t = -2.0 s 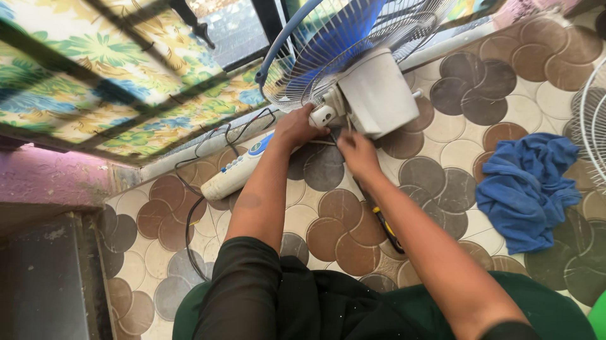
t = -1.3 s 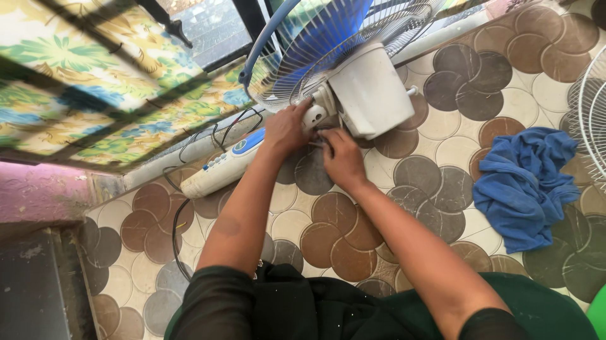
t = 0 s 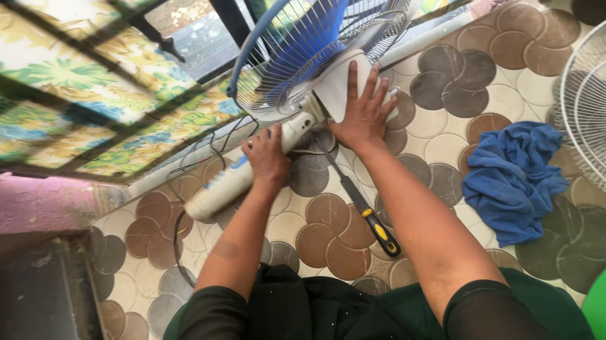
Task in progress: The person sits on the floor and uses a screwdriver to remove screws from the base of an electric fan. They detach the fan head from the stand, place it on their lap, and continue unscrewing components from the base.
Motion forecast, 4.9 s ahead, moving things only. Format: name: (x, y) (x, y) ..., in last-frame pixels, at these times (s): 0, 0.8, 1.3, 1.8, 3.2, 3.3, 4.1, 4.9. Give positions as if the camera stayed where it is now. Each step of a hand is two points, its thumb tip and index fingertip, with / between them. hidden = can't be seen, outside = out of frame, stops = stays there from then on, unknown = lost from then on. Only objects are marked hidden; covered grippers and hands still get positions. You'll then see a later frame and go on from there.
left hand: (280, 155)/(278, 123) (267, 137)/(270, 115) (272, 146)/(273, 116) (283, 162)/(275, 130) (281, 145)/(282, 126) (283, 150)/(282, 131) (287, 152)/(281, 139) (287, 158)/(286, 136)
right hand: (330, 121)/(357, 59) (328, 123)/(355, 60) (329, 122)/(355, 60) (329, 122)/(355, 61) (328, 131)/(350, 76) stops

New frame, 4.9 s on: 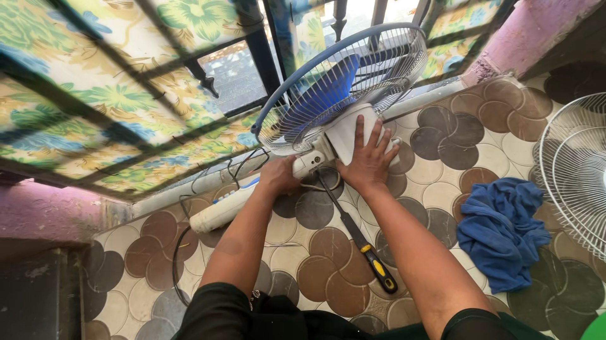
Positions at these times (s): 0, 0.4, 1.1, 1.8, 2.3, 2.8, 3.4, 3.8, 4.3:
black and yellow screwdriver: (359, 239) (359, 239) (359, 239) (359, 239) (359, 239) (347, 204) (408, 189) (410, 187) (399, 188)
left hand: (294, 185)/(294, 164) (296, 180)/(291, 160) (323, 140)/(311, 155) (323, 139)/(307, 155) (321, 155)/(309, 153) (314, 149)/(310, 151) (310, 148)/(310, 154) stops
right hand: (336, 162)/(362, 115) (337, 162)/(362, 115) (338, 163)/(364, 116) (339, 165)/(362, 116) (340, 165)/(365, 119) (355, 217)/(354, 208) (356, 174)/(362, 179) (355, 169)/(362, 175) (350, 169)/(357, 175)

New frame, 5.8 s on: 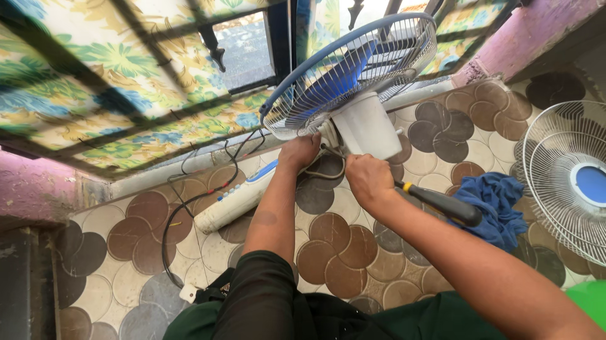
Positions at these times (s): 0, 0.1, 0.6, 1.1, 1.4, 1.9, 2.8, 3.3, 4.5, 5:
black and yellow screwdriver: (401, 184) (400, 176) (393, 168) (410, 172) (377, 164) (362, 146) (343, 176) (390, 186) (412, 160) (422, 158)
right hand: (359, 166)/(359, 164) (355, 161)/(355, 159) (349, 162)/(352, 160) (357, 157)/(356, 155) (338, 159)/(345, 147) (324, 150)/(328, 147) (332, 149)/(334, 145) (341, 159)/(343, 156) (354, 156)/(354, 156) (348, 149)/(357, 145)

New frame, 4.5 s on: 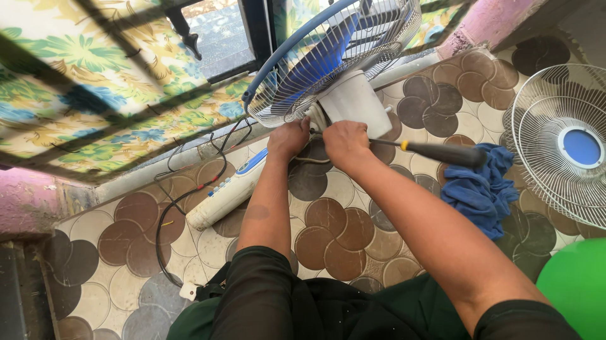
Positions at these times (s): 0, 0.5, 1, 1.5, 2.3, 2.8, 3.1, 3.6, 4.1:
black and yellow screwdriver: (396, 144) (406, 141) (357, 110) (396, 98) (407, 117) (409, 135) (406, 151) (393, 118) (364, 118)
right hand: (338, 144)/(338, 144) (332, 138)/(340, 133) (318, 132)/(327, 128) (326, 132)/(328, 123) (336, 129)/(336, 129) (334, 134)/(338, 129) (335, 136)/(339, 138) (323, 132)/(323, 130) (312, 131)/(312, 122)

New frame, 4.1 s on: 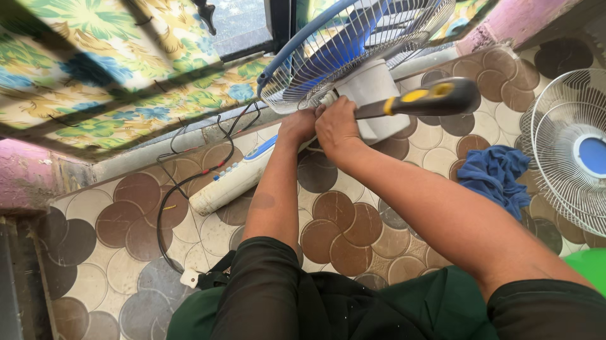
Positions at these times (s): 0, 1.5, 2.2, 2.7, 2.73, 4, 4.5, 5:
white and blue electric fan: (334, 83) (342, 73) (342, 73) (342, 73) (342, 73) (324, 89) (327, 84) (328, 82)
black and yellow screwdriver: (383, 108) (394, 44) (421, 92) (405, 101) (406, 99) (436, 159) stops
left hand: (323, 108)/(316, 117) (425, 70)/(418, 8) (413, 119)/(430, 75) (392, 120)/(408, 94) (391, 121)/(407, 97) (319, 170)/(310, 125) (320, 168)/(309, 122) (321, 167)/(310, 119)
right hand: (327, 118)/(328, 109) (368, 115)/(365, 113) (406, 93)/(433, 76) (400, 95)/(425, 89) (402, 96)/(426, 91) (471, 180)/(484, 161) (469, 174)/(480, 160) (464, 176)/(476, 163)

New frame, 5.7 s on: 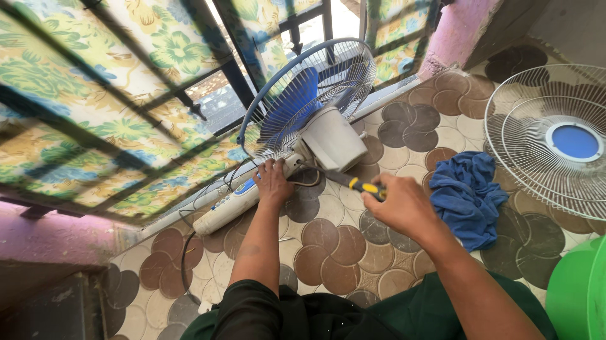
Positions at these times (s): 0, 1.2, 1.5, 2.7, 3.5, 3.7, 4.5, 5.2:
black and yellow screwdriver: (347, 180) (325, 183) (325, 180) (325, 167) (337, 177) (338, 172) (333, 176) (332, 180)
left hand: (293, 185)/(281, 158) (319, 184)/(323, 153) (330, 185)/(333, 182) (323, 174)/(326, 159) (335, 181)/(336, 170) (339, 181)/(336, 170) (333, 178)/(332, 165) (330, 180)/(328, 174)
right hand: (362, 195)/(372, 182) (335, 192)/(332, 179) (318, 206)/(315, 185) (329, 163)/(335, 152) (339, 188)/(346, 165) (339, 180)/(347, 169) (338, 194)/(339, 164) (337, 186)/(351, 173)

